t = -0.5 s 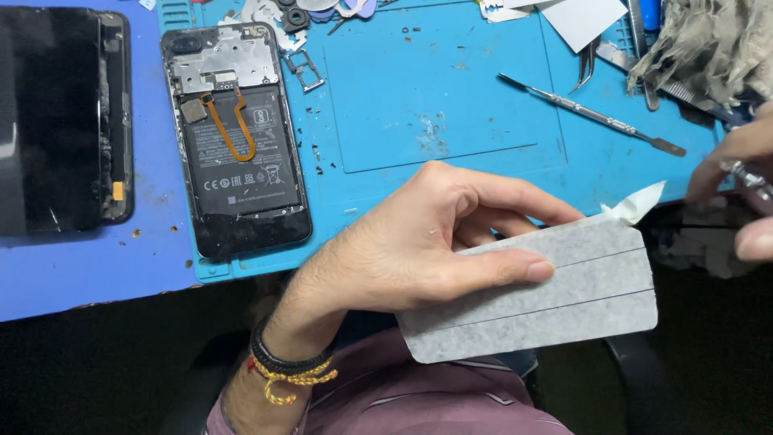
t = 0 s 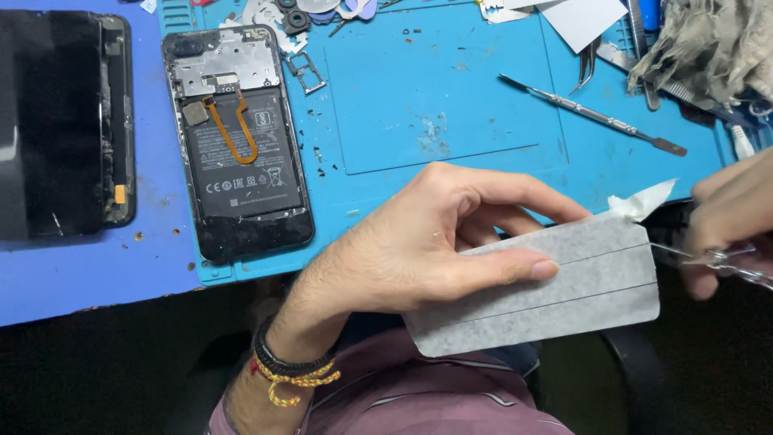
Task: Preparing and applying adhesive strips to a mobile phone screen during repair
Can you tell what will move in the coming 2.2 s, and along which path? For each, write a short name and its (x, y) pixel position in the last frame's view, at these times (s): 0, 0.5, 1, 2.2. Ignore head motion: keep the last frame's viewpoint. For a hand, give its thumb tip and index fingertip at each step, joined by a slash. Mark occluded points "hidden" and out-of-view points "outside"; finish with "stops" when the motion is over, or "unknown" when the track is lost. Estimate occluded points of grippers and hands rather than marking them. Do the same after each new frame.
small metal scissors: (719, 260) (687, 254) (712, 219) (674, 243)
left hand: (555, 267)/(584, 230) (559, 276)/(590, 238) (557, 271)/(595, 210) (551, 268)/(597, 221)
right hand: (710, 281)/(697, 283) (697, 328)/(663, 282) (691, 307)/(623, 224) (663, 316)/(639, 238)

